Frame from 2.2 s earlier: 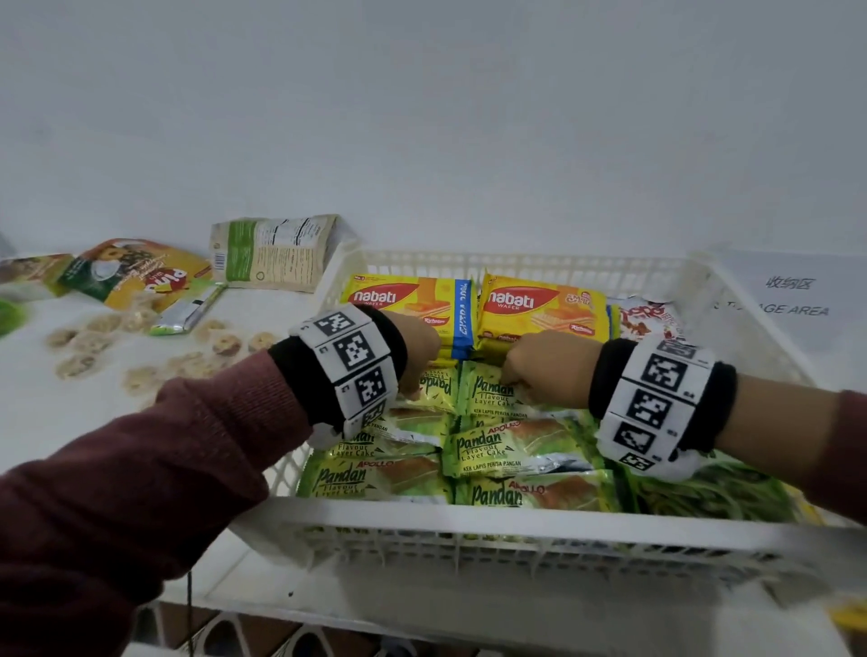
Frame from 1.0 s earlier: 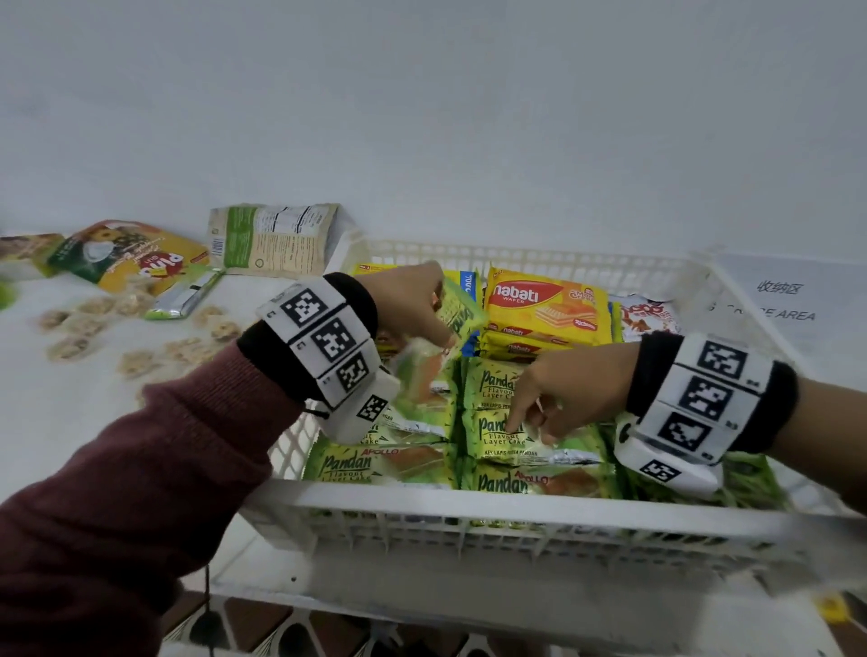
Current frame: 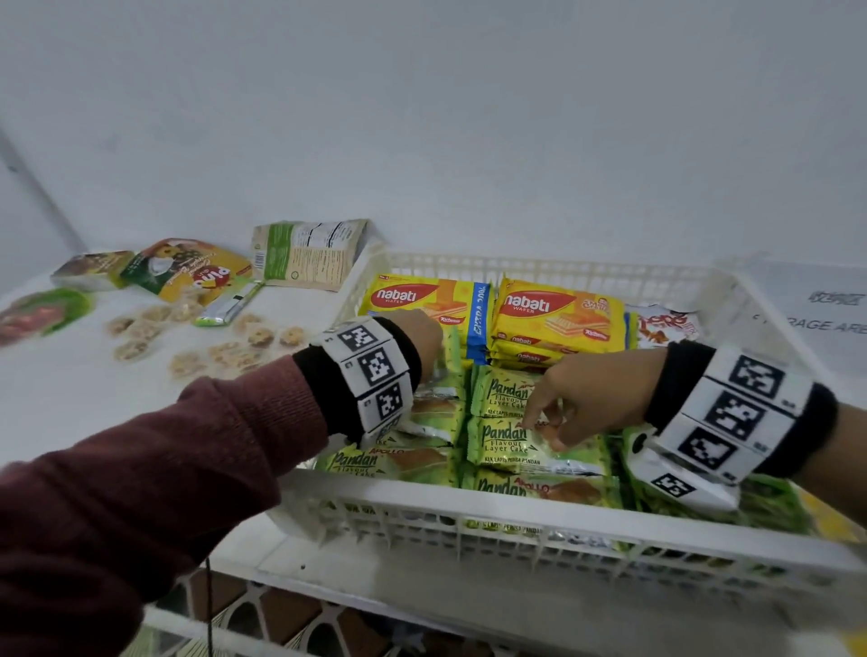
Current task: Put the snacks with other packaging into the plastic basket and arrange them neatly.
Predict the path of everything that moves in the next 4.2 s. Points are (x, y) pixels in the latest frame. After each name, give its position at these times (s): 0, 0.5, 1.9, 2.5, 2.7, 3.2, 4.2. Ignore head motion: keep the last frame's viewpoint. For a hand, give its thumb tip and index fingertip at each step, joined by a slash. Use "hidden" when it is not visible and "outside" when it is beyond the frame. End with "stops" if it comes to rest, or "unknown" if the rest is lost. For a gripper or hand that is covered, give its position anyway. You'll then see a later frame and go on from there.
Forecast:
clear corn packet with green leaf top: (43, 314) (43, 314) (43, 314) (43, 314) (43, 314) (67, 318) (59, 323)
pink choco ball pouch: hidden hidden outside outside outside (5, 298) (11, 304)
left hand: (426, 362)/(417, 354) (420, 426)/(455, 354) (75, 352)/(90, 321) outside outside (27, 316)/(4, 294) (11, 316)/(23, 312)
right hand: (542, 440)/(513, 426) (516, 446)/(518, 385) (105, 316)/(123, 284) (38, 368)/(58, 351) (27, 333)/(40, 316) (66, 273)/(79, 249) (39, 278)/(102, 259)

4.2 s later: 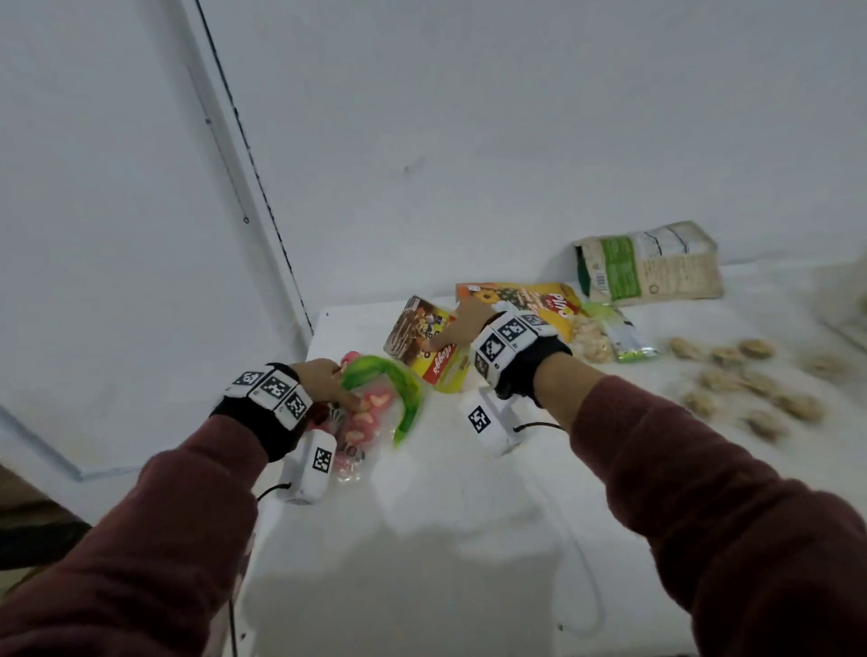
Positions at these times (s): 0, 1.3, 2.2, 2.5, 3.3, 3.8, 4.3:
clear corn packet with green leaf top: (373, 406) (531, 322) (860, 230) outside outside outside outside
pink choco ball pouch: (339, 393) (516, 330) (839, 256) outside outside outside outside
small Kellogg's cereal box: (431, 343) (607, 308) outside outside outside outside outside
green Pandan cake packet with silver back: (623, 333) (635, 345) outside hidden hidden hidden outside
left hand: (359, 408)/(345, 401) (527, 318)/(517, 305) (858, 217)/(796, 209) outside outside outside outside
right hand: (425, 345)/(460, 310) (606, 303)/(629, 316) outside unknown

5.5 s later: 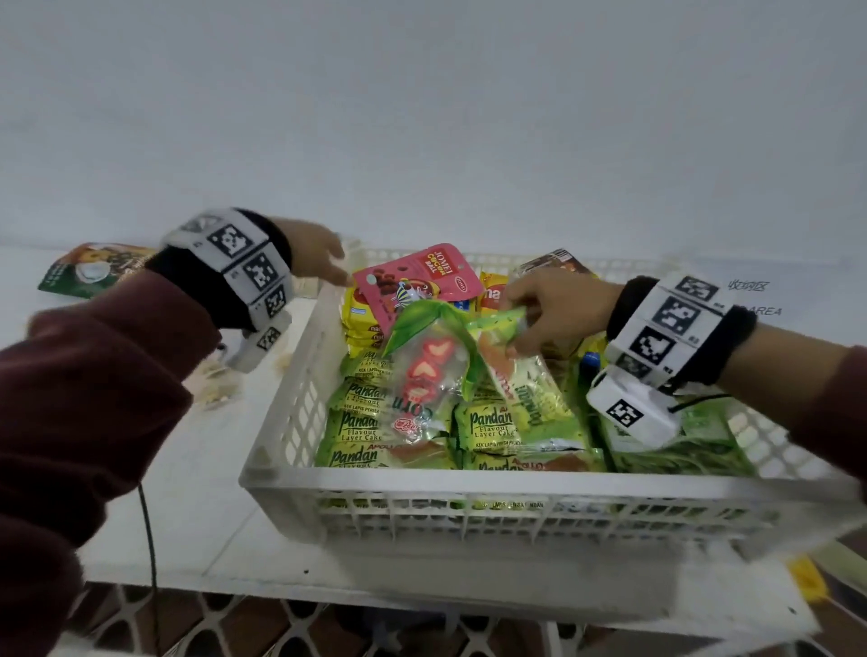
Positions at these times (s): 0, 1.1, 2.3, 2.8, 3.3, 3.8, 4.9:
clear corn packet with green leaf top: (425, 370) (416, 338) (578, 312) (708, 422) stops
pink choco ball pouch: (416, 282) (416, 282) (416, 282) (416, 282) (439, 278) (456, 276) (459, 260)
small Kellogg's cereal box: (553, 267) (553, 267) (553, 267) (553, 267) (553, 267) (581, 270) (633, 303)
green Pandan cake packet with silver back: (522, 373) (529, 380) (531, 390) stops
left hand: (356, 276)/(342, 247) (419, 297)/(415, 276) (572, 263)/(600, 219) (707, 382)/(726, 345) (573, 236)/(557, 247) (445, 280)/(425, 244) (450, 234)/(441, 211)
right hand: (506, 349)/(510, 327) (549, 368)/(535, 353) (706, 289)/(674, 271) (776, 317)/(738, 298) (582, 270)/(584, 224) (596, 298)/(546, 213) (641, 335)/(601, 260)

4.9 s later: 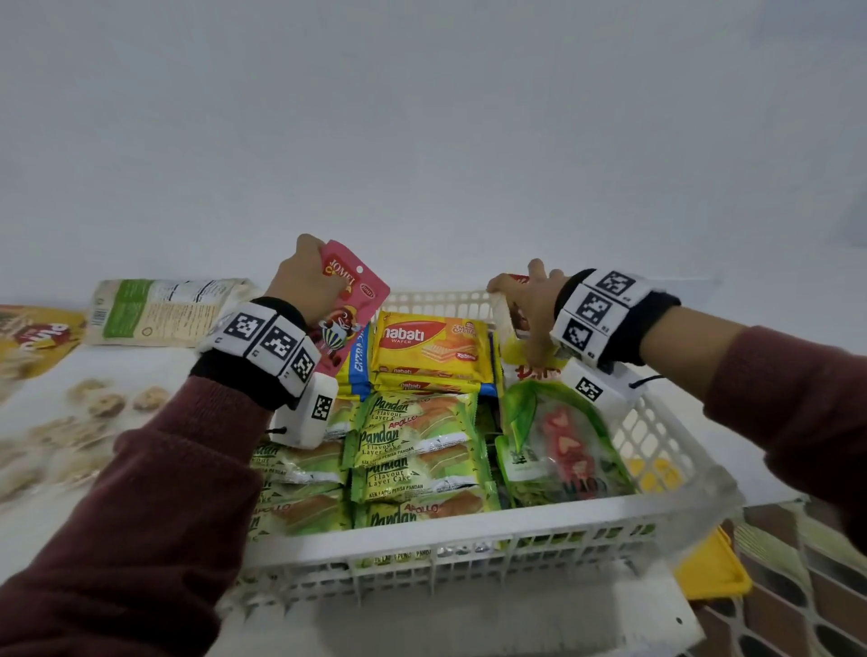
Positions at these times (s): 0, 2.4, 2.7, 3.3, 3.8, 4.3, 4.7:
pink choco ball pouch: (344, 303) (580, 449) stops
yellow Nabati wafer pack: (431, 345) (451, 349) (429, 341) stops
left hand: (340, 277)/(329, 255) (461, 395)/(473, 334) (466, 396)/(486, 358) (484, 391)/(490, 335) (471, 370)/(468, 316) (323, 399)/(363, 325) (338, 387)/(370, 314)
right hand: (529, 362)/(491, 292) (512, 344)/(513, 324) unknown

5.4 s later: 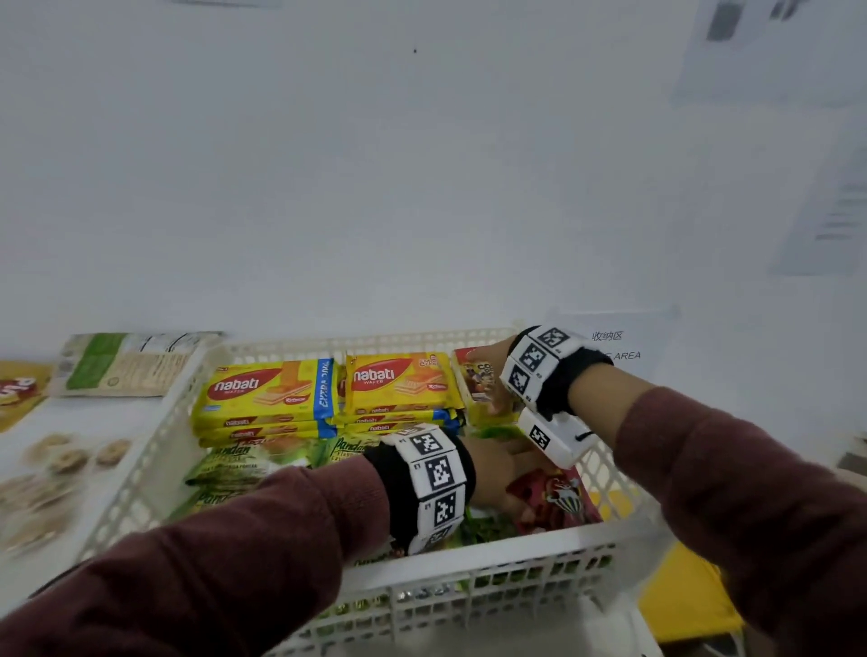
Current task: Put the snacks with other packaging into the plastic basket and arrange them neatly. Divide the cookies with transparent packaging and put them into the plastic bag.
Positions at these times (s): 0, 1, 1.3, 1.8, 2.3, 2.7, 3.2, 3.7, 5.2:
small Kellogg's cereal box: (482, 381) hidden hidden hidden hidden hidden hidden (212, 364) hidden
pile of clear-wrapped cookies: (51, 485) (51, 485) (51, 485) (51, 485) outside outside outside outside outside
beige and green pouch: (133, 363) (133, 363) (133, 363) (133, 363) (133, 363) (133, 363) (133, 363) (133, 363) (95, 351)
left hand: (533, 514)/(553, 455) (63, 403)/(83, 371) outside outside outside outside outside outside/(33, 448) (22, 384)/(39, 367)
right hand: (486, 397)/(478, 354) (69, 401)/(68, 349) outside outside outside outside outside/(3, 437) (14, 518)/(114, 431) (147, 369)/(143, 370)

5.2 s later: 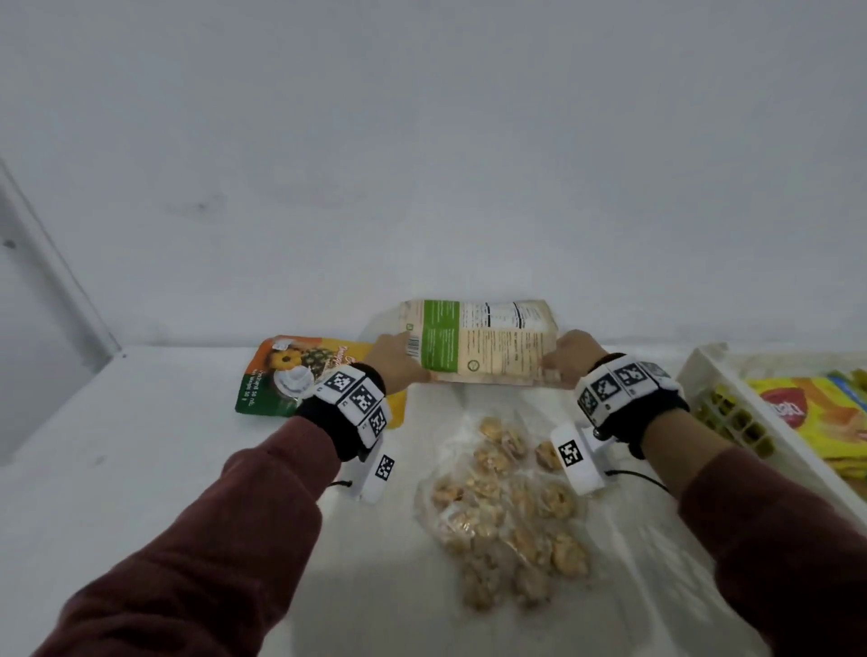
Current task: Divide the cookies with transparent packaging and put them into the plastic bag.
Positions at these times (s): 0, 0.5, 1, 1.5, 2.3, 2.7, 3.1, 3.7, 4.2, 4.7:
beige and green pouch: (478, 340) (279, 466) (198, 485) (235, 471) (42, 421) (114, 461) (126, 476) (146, 520) (162, 504) (107, 506)
clear plastic bag: hidden hidden hidden hidden (304, 440) (304, 495) (306, 506) (344, 480) (360, 450) (349, 481)
left hand: (433, 377)/(423, 355) (212, 516)/(215, 472) (243, 548)/(303, 409) (238, 536)/(299, 393) (104, 465)/(106, 359) (171, 506)/(196, 394) (177, 521)/(217, 406) (271, 508)/(263, 474) (293, 515)/(289, 464) (328, 419)/(327, 409)
right hand: (541, 365)/(550, 367) (369, 456)/(380, 474) (322, 496)/(294, 480) (319, 513)/(299, 467) (324, 441)/(362, 400) (328, 457)/(330, 481) (318, 465)/(318, 481) (365, 399)/(357, 423) (399, 390)/(398, 374) (392, 413)/(387, 383)

